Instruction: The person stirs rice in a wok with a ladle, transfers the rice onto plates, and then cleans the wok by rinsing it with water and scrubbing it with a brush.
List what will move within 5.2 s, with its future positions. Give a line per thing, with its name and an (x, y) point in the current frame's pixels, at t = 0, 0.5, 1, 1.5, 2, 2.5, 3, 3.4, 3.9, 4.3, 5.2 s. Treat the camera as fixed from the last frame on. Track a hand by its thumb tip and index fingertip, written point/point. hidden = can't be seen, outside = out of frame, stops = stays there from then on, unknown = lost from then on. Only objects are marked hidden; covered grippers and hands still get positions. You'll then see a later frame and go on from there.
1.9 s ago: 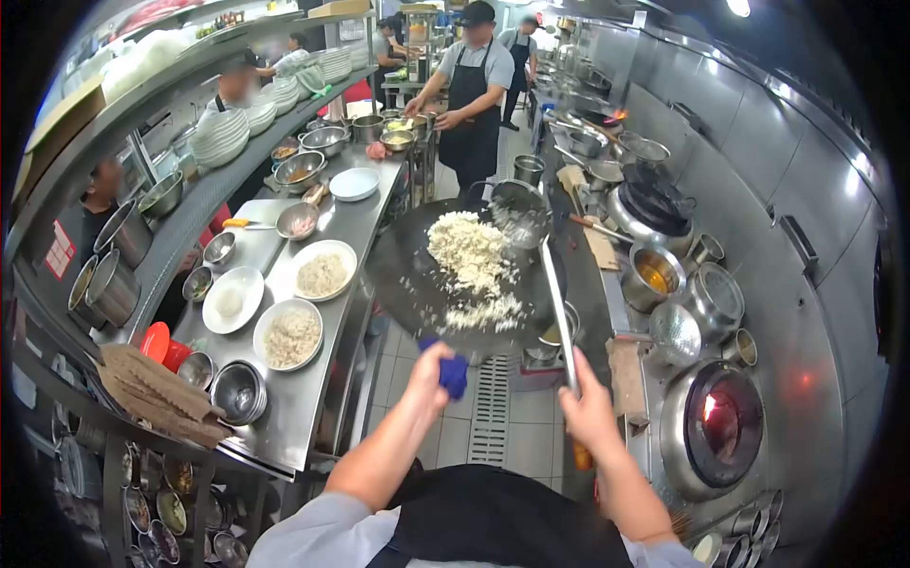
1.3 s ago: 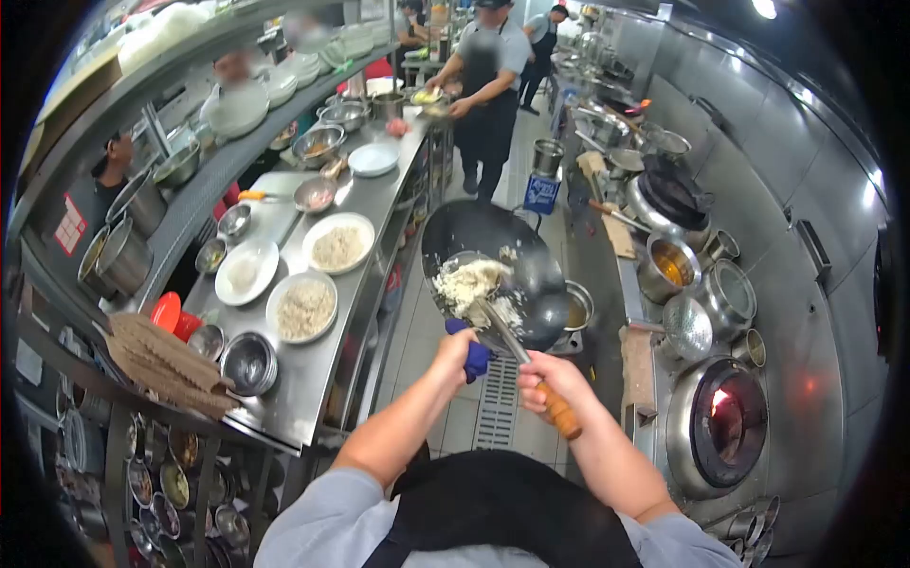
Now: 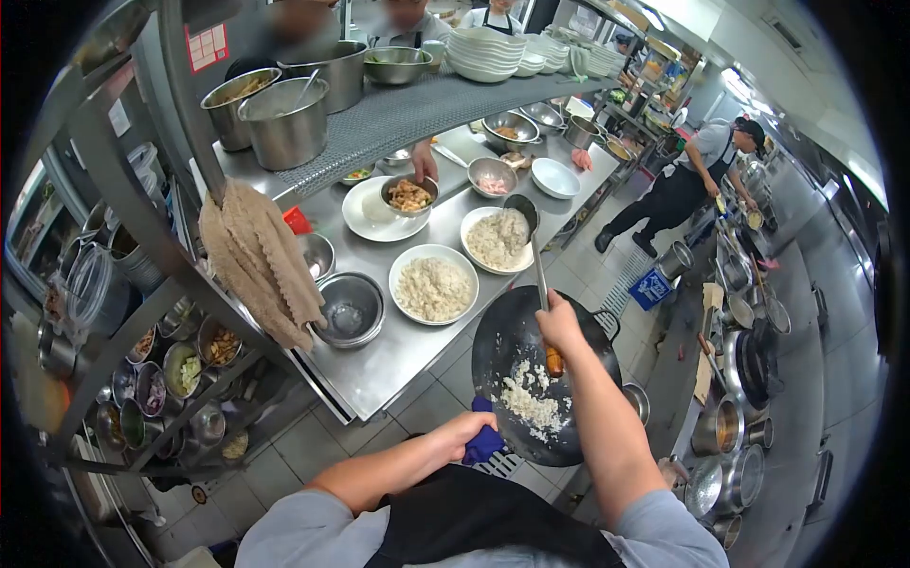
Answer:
black wok: (537, 376) (536, 360) (540, 349) (584, 338) (606, 359) (602, 368) (571, 384) (579, 376) (562, 375) (577, 367) (580, 375)
steel ladle with wooden handle: (537, 267) (546, 257) (579, 269) (598, 389) (600, 433) (611, 444) (589, 445) (609, 444) (589, 432) (606, 454) (590, 446)
blue cloth: (483, 439) (477, 425) (487, 418) (523, 410) (555, 426) (549, 435) (516, 436) (517, 447) (505, 434) (515, 439) (519, 438)
left hand: (497, 423)/(499, 425) (490, 409)/(493, 413) (499, 401)/(502, 406) (535, 392)/(540, 394) (566, 408)/(568, 406) (556, 424)/(554, 415) (525, 422)/(528, 420) (527, 431)/(527, 428) (512, 421)/(514, 414) (523, 425)/(523, 419) (527, 424)/(528, 418)
right hand: (540, 313)/(541, 291) (545, 300)/(555, 275) (590, 299)/(588, 289) (588, 464)/(605, 431) (584, 505)/(600, 476) (608, 486)/(608, 480) (611, 494)/(594, 480) (605, 478)/(606, 475) (607, 493)/(591, 476) (614, 497)/(615, 488) (591, 491)/(584, 481)

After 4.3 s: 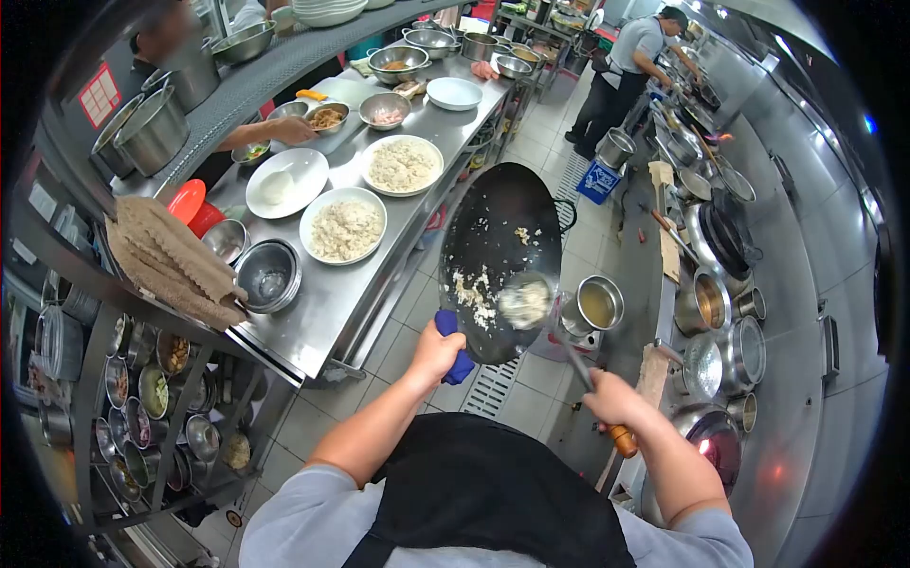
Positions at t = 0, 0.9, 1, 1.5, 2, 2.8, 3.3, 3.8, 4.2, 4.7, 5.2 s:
black wok: (500, 263) (507, 269) (505, 271) (495, 245) (479, 254) (437, 291) (444, 286) (460, 291) (546, 306) (664, 417) (699, 468)
steel ladle with wooden handle: (564, 351) (541, 345) (532, 327) (580, 336) (518, 301) (375, 213) (371, 211) (401, 232) (618, 308) (647, 503) (648, 558)
blue cloth: (456, 355) (464, 353) (461, 350) (453, 340) (441, 343) (408, 387) (412, 385) (418, 381) (465, 362) (623, 426) (683, 470)
left hand: (460, 338)/(459, 332) (466, 337)/(467, 331) (465, 332)/(464, 324) (456, 323)/(456, 310) (444, 324)/(445, 316) (407, 366)/(409, 361) (410, 364)/(412, 352) (421, 362)/(424, 354) (478, 347)/(482, 343) (641, 419)/(639, 420) (694, 463)/(691, 467)
right hand: (587, 397)/(588, 387) (557, 395)/(547, 386) (560, 390)/(542, 374) (617, 388)/(600, 371) (581, 379)/(550, 354) (461, 288)/(442, 244) (462, 285)/(436, 237) (459, 296)/(448, 254) (581, 412)/(589, 413) (578, 529)/(572, 539) (587, 564)/outside

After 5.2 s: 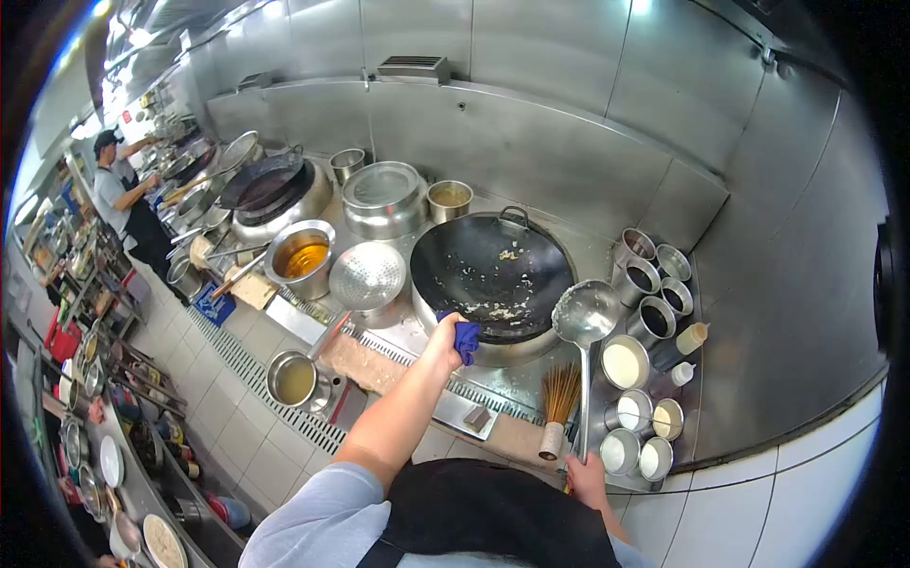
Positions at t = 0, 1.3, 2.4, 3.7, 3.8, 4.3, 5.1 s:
steel ladle with wooden handle: (586, 369) (421, 193) (404, 167) (393, 175) (392, 180) (386, 184) (533, 224)
blue cloth: (465, 338) (387, 360) (370, 370) stops
left hand: (462, 316)/(466, 322) (389, 365)/(384, 357) (331, 343)/(317, 327) (334, 327)/(329, 322) (338, 332)/(338, 334) (315, 385)/(324, 395) (462, 456)/(466, 449)
right hand: (567, 456)/(573, 466) (429, 197)/(435, 198) (420, 194)/(422, 197) (410, 218)/(412, 222) (402, 214)/(404, 218) (407, 192)/(399, 198) (559, 288)/(558, 281)

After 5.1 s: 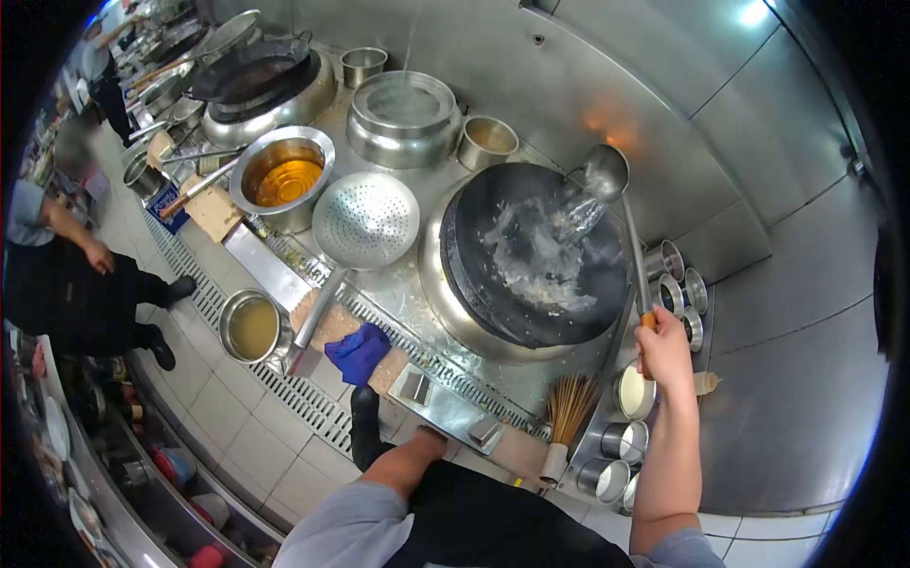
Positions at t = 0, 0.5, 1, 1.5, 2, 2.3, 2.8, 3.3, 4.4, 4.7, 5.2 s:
steel ladle with wooden handle: (628, 234) (483, 95) (421, 108) (612, 209) (666, 228) (566, 146) (414, 108) (481, 65) (485, 56) (441, 85) (429, 102)
left hand: (439, 445)/(442, 435) (300, 476)/(294, 472) (289, 388)/(292, 393) (530, 221)/(530, 229) (583, 236)/(561, 241) (515, 273)/(517, 251) (286, 363)/(285, 362) (257, 358)/(255, 354) (255, 386)/(255, 385) (256, 377)/(255, 373) (271, 376)/(271, 370)
right hand: (638, 329)/(634, 315) (498, 159)/(498, 159) (446, 126)/(436, 131) (644, 309)/(627, 297) (656, 359)/(653, 341) (570, 224)/(567, 229) (414, 124)/(416, 129) (456, 90)/(452, 92) (470, 79)/(462, 82) (438, 131)/(437, 137) (444, 118)/(451, 121)

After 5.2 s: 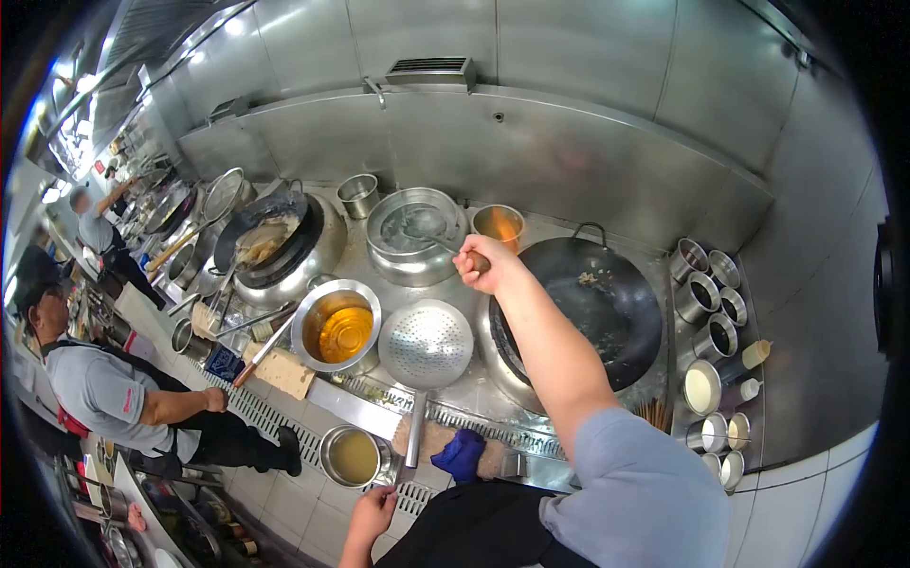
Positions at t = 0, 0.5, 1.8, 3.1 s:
steel ladle with wooden handle: (442, 241) (596, 274) (563, 346) (533, 356)
bamboo wok brush: (655, 416) (655, 416) (662, 432) (555, 321)
left hand: (393, 496)/(390, 491) (594, 399)/(587, 389) (499, 411)/(491, 398) (480, 402)/(471, 375)
right hand: (460, 251)/(466, 250) (631, 309)/(622, 313) (669, 459)/(680, 436) (591, 330)/(585, 324)

